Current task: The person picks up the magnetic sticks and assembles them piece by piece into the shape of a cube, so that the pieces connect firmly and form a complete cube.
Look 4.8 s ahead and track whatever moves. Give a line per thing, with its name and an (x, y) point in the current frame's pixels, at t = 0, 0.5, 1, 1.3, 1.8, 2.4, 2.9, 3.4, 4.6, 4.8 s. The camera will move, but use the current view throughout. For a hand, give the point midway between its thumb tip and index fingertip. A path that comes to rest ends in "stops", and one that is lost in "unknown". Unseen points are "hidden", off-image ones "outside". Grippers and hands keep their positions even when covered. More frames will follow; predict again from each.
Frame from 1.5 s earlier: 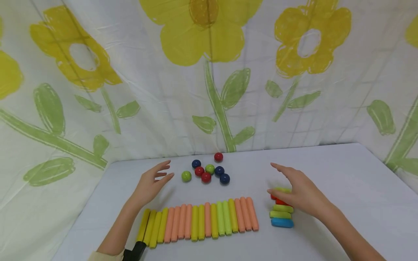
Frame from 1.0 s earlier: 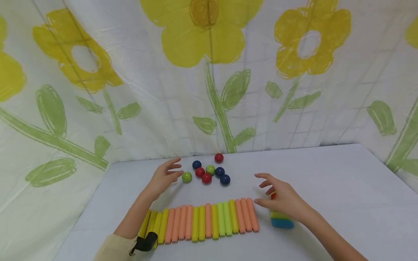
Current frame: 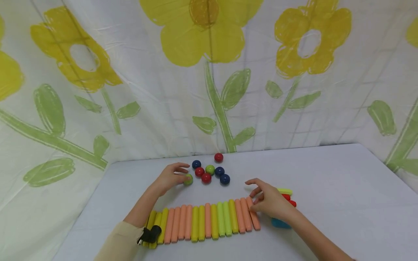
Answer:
green magnetic ball: (188, 179) (189, 180) (188, 177) (187, 174) (189, 176) (193, 176) (197, 179) (202, 180) (208, 190) (209, 191)
long pink magnetic stick: (253, 214) (255, 209) (256, 209) (255, 208) (256, 205) (254, 198) (249, 192) (244, 188) (234, 187) (234, 190)
left hand: (187, 173) (190, 179) (188, 175) (188, 172) (189, 174) (192, 174) (197, 178) (202, 179) (210, 187) (210, 190)
right hand: (244, 197) (245, 197) (246, 203) (247, 203) (248, 199) (246, 193) (241, 189) (237, 185) (228, 186) (227, 189)

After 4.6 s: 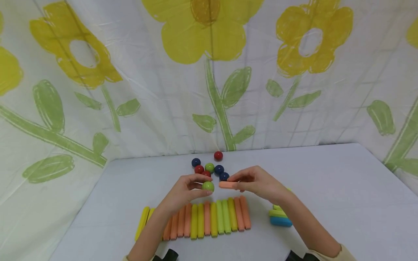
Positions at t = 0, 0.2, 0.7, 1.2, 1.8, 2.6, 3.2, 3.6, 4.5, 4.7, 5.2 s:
green magnetic ball: (208, 188) (209, 189) (211, 191) (211, 192) (207, 191) (191, 188) (184, 184) (181, 183) (183, 184) (184, 184) (187, 185)
long pink magnetic stick: (234, 186) (234, 188) (232, 190) (233, 189) (228, 188) (213, 186) (206, 180) (203, 178) (205, 180) (206, 181) (210, 183)
dark blue magnetic ball: (224, 176) (224, 176) (224, 176) (224, 176) (224, 176) (224, 176) (224, 176) (225, 177) (233, 176) stops
left hand: (209, 186) (210, 188) (212, 190) (214, 190) (214, 190) (199, 185) (191, 181) (189, 179) (190, 181) (190, 182) (194, 184)
right hand: (228, 185) (226, 187) (226, 189) (226, 187) (221, 187) (226, 178) (223, 175) (222, 178) (229, 177) stops

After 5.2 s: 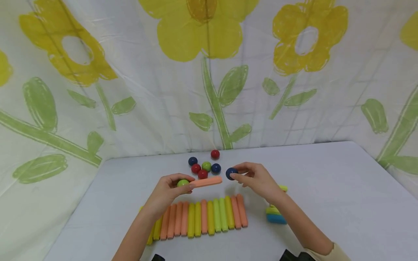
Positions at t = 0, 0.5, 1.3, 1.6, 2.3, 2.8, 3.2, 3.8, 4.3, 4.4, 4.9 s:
green magnetic ball: (184, 184) (185, 185) (184, 185) (184, 185) (186, 187) (194, 199) (196, 205) (214, 239) (217, 236) (216, 234) (214, 232)
long pink magnetic stick: (206, 182) (207, 183) (206, 182) (206, 182) (209, 186) (217, 195) (216, 199) (223, 212) (219, 208) (218, 207) (215, 205)
dark blue magnetic ball: (232, 173) (231, 173) (227, 178) (228, 179) (231, 185) (239, 191) (235, 191) (231, 187) (222, 182) (220, 181) (217, 179)
left hand: (191, 183) (191, 183) (191, 183) (191, 183) (195, 185) (206, 196) (214, 203) (224, 206) (220, 198) (218, 197) (215, 195)
right hand: (229, 174) (231, 173) (227, 177) (227, 179) (229, 183) (233, 188) (231, 187) (228, 184) (232, 183) (234, 186) (235, 200)

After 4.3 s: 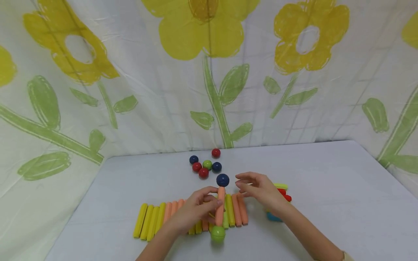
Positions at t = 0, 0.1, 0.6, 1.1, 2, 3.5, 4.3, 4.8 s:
long pink magnetic stick: (242, 209) (242, 209) (242, 209) (247, 206) (244, 197) (245, 187) (245, 186) (241, 185)
right hand: (233, 181) (235, 185) (236, 198) (238, 199) (235, 190) (235, 184) stops

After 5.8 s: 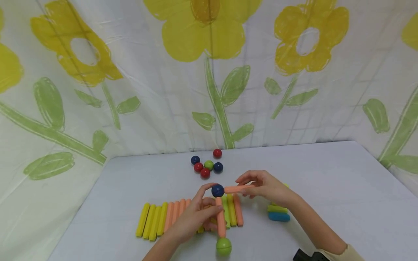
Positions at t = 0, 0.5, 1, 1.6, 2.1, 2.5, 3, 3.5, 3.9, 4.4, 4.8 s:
green magnetic ball: (224, 246) (221, 251) (210, 251) (206, 251) (196, 249) (197, 249) (195, 248) stops
long pink magnetic stick: (221, 217) (218, 222) (211, 221) (205, 222) (198, 221) (198, 220) (196, 220) stops
dark blue magnetic ball: (217, 191) (214, 194) (211, 194) (203, 193) (200, 193) (199, 193) (197, 193) (195, 192) stops
long pink magnetic stick: (240, 188) (236, 190) (234, 190) (225, 189) (222, 191) (222, 190) (219, 190) (217, 189) stops
dark blue magnetic ball: (218, 167) (218, 167) (218, 167) (218, 167) (218, 167) (218, 167) (218, 167) (220, 168) (228, 171) (238, 179) (239, 182)
left hand: (217, 194) (222, 193) (220, 193) (213, 189) (210, 190) (208, 190) (207, 190) stops
right hand: (237, 186) (234, 188) (231, 187) (224, 185) (222, 167) (218, 164) (216, 167) (217, 168) (226, 172) (236, 179) (236, 182)

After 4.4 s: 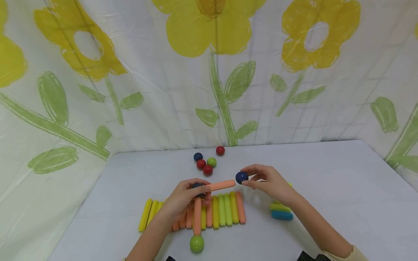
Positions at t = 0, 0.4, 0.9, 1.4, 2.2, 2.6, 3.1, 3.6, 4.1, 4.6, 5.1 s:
dark blue magnetic ball: (242, 178) (242, 180) (242, 182) (244, 185) (242, 190) (242, 189) (241, 189) (245, 190) (245, 190) (243, 188) (241, 185)
left hand: (208, 187) (207, 187) (208, 187) (207, 187) (204, 184) (203, 183) (204, 184) (205, 184) (206, 184) (203, 182) (201, 181)
right hand: (239, 177) (240, 180) (239, 181) (241, 186) (242, 193) (238, 201) (237, 203) (238, 204) (238, 204) (230, 201) (201, 223)

